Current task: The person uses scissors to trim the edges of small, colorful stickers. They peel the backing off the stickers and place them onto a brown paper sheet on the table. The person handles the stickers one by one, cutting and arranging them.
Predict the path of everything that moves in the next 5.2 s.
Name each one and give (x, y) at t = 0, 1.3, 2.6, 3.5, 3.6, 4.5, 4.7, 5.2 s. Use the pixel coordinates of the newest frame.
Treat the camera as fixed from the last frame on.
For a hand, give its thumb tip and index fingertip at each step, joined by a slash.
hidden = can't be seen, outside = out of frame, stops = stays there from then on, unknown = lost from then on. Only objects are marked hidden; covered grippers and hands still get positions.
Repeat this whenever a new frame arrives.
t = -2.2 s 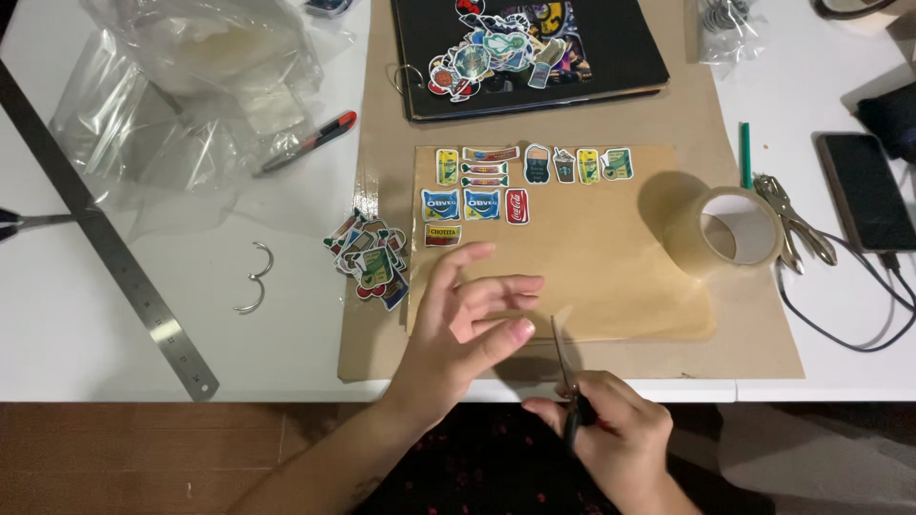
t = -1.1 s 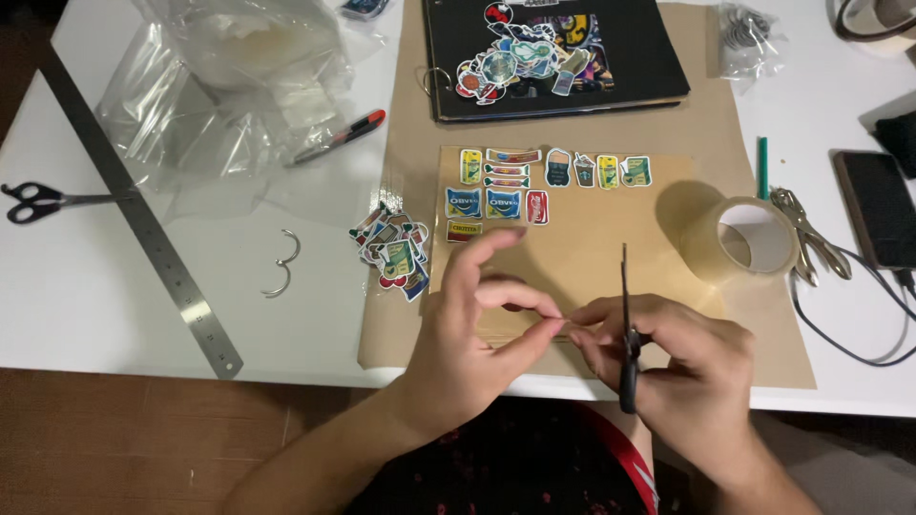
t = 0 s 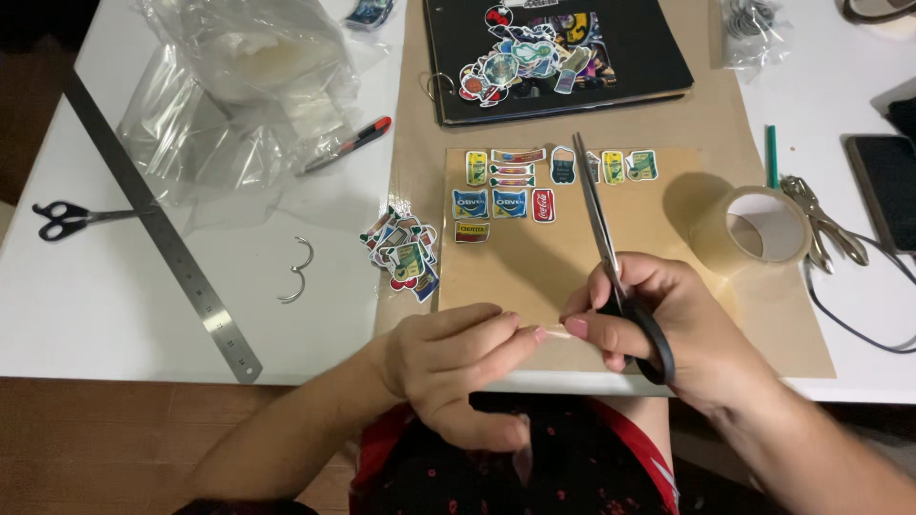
black-handled scissors: (618, 286) (578, 406) (571, 382) (576, 378) (571, 380) (652, 304) (641, 295) (621, 287)
small piece of clear tape: (555, 332) (550, 341) (555, 303) (539, 291) (533, 278) hidden hidden hidden
piece of clear tape: (522, 452) (513, 231) (486, 206) (468, 206) (462, 203) hidden hidden hidden
left hand: (521, 423)/(526, 425) (538, 346)/(519, 245) (534, 309)/(488, 217) (515, 292)/(476, 217) (503, 287)/(470, 217) (346, 276)/(259, 236) (351, 292)/(274, 257) (353, 296)/(264, 260)
right hand: (572, 325)/(602, 312) (587, 387)/(576, 371) (532, 427)/(556, 403) (538, 414)/(564, 400) (539, 436)/(565, 414) (643, 352)/(674, 286) (658, 344)/(663, 307) (406, 277)/(409, 234)

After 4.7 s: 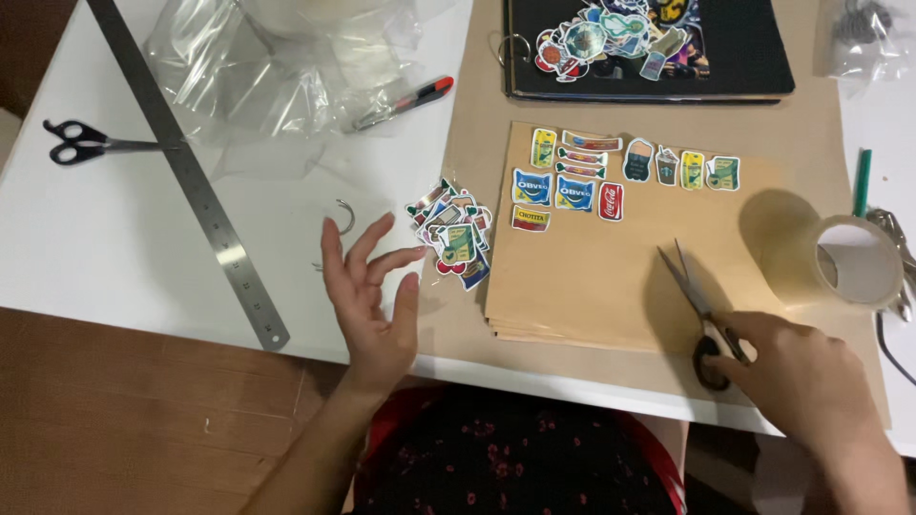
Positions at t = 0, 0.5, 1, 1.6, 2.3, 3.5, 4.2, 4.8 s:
black-handled scissors: (706, 315) (728, 312) stops
green snack packet sticker: (458, 243) (450, 237) (553, 333) (605, 368) (614, 301) (639, 203) (649, 204) (649, 204)
left hand: (410, 274)/(333, 224) (404, 276)/(314, 224) (517, 345)/(499, 305) (543, 364)/(514, 482) (548, 298)/(467, 215) (537, 300)/(483, 234) (524, 353)/(486, 254) (471, 314)/(407, 249)
right hand: (710, 367)/(719, 328) (455, 259)/(462, 212) (572, 344)/(563, 333) (628, 381)/(610, 364) (620, 315)/(638, 286) (647, 207)/(653, 199) (556, 322)/(549, 289) (564, 330)/(558, 321)

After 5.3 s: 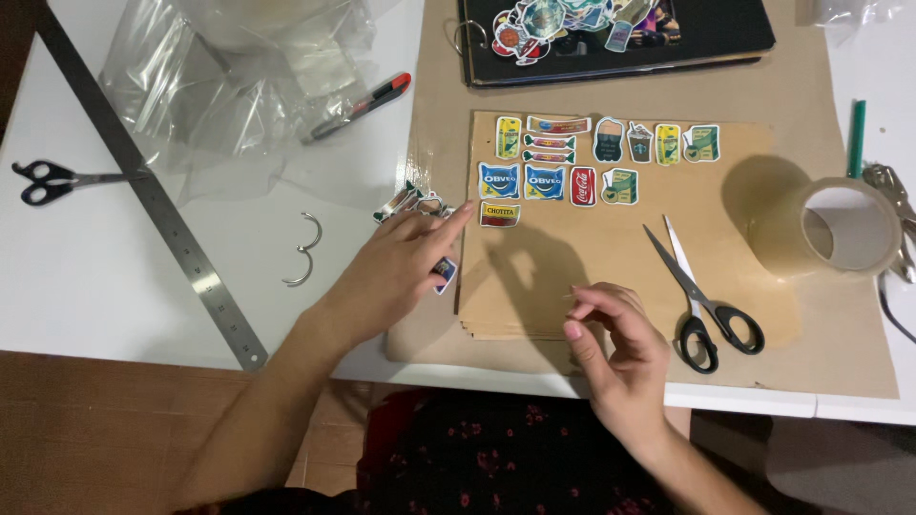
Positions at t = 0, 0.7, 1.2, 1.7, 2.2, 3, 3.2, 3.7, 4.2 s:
dark blue Cadbury sticker: (445, 273) (516, 341) (543, 385) (552, 383) (551, 382) (577, 309) (628, 256) (659, 188) (660, 187)
piece of clear tape: hidden (508, 433) (495, 486) (505, 495) (474, 344) hidden hidden hidden hidden
left hand: (440, 283)/(473, 204) (510, 405)/(506, 395) (494, 453)/(495, 457) (501, 482)/(508, 469) (520, 359)/(479, 347) (569, 314)/(515, 184) (589, 273)/(535, 161) (604, 277)/(596, 162) (593, 281)/(573, 157)
right hand: (570, 325)/(575, 296) (539, 338)/(550, 320) (567, 402)/(557, 363) (580, 392)/(565, 366) (576, 382)/(557, 361) (596, 309)/(600, 301) (644, 262)/(651, 258) (670, 189)/(696, 168) (672, 185)/(697, 167)

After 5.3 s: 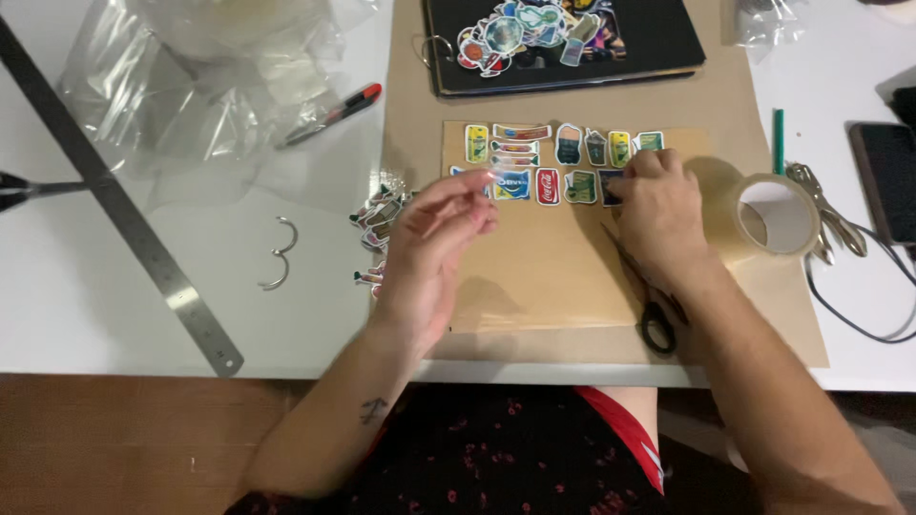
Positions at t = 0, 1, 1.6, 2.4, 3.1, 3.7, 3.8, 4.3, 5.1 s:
piece of clear tape: (494, 176) (529, 309) (535, 296) (554, 310) (557, 307) (555, 312) (555, 312) (556, 304) (565, 303)
left hand: (486, 211)/(489, 175) (519, 310)/(518, 311) (524, 303)/(522, 296) (525, 296)/(533, 328) (542, 309)/(544, 308) (543, 320)/(541, 282) (547, 318)/(549, 284) (544, 305)/(544, 288) (553, 302)/(564, 296)
right hand: (623, 202)/(613, 197) (534, 311)/(544, 309) (537, 312)/(543, 283) (568, 304)/(567, 317) (563, 314)/(573, 304) (566, 312)/(574, 310) (563, 316)/(571, 314) (578, 303)/(575, 309) (571, 303)/(577, 303)

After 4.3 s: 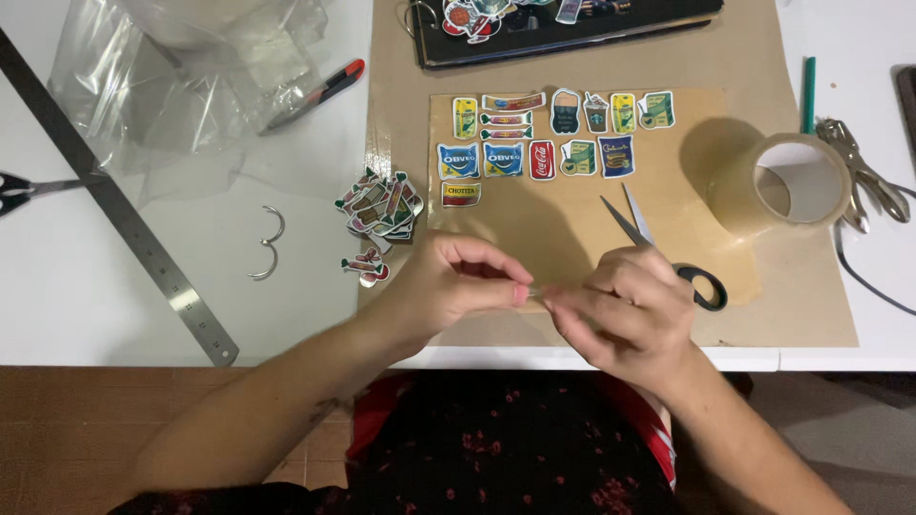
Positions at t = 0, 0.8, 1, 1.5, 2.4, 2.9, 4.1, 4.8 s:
black-handled scissors: (653, 253) (653, 253) (653, 253) (653, 253) (681, 280) (582, 360) (585, 360) (602, 356)
piece of clear tape: (537, 292) (545, 292) (543, 286) (548, 279) (552, 272) (557, 264) (557, 262) hidden
left hand: (525, 293)/(527, 275) (532, 291)/(542, 285) (528, 279)/(532, 271) (533, 288)/(528, 275) (536, 279)/(537, 272) (542, 267)/(545, 270) (526, 266)/(537, 262) (511, 278)/(509, 239)
right hand: (559, 291)/(556, 297) (553, 291)/(558, 291) (553, 278)/(555, 288) (587, 269)/(569, 293) (674, 322)/(685, 265) (540, 396)/(562, 373) (542, 397)/(564, 373) (590, 416)/(574, 371)

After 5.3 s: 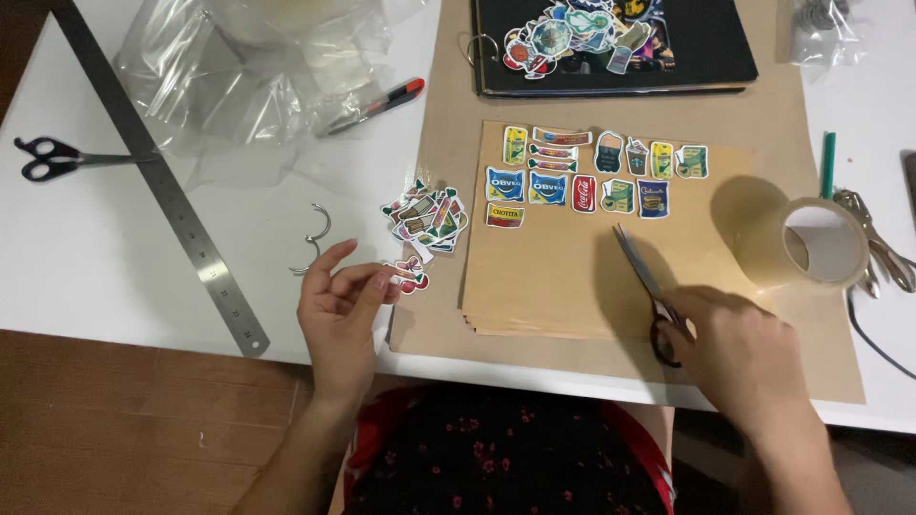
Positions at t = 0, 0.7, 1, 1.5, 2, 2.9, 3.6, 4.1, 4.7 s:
narrow pink candy sticker with green ends: (442, 210) (442, 210) (439, 214) (484, 283) (512, 295) (541, 310) (561, 308) (530, 278) (504, 236)
left hand: (380, 274)/(355, 245) (339, 283)/(297, 252) (348, 282)/(306, 254) (428, 268)/(405, 226) (514, 304)/(473, 242) (532, 313)/(461, 232) (552, 317)/(504, 227) (488, 300)/(424, 233) (502, 339)/(460, 265)
right hand: (665, 331)/(663, 303) (450, 189)/(447, 169) (442, 205)/(447, 192) (486, 293)/(495, 273) (526, 299)/(538, 296) (556, 314)/(559, 316) (574, 316)/(584, 312) (538, 274)/(539, 263) (511, 235)/(507, 209)

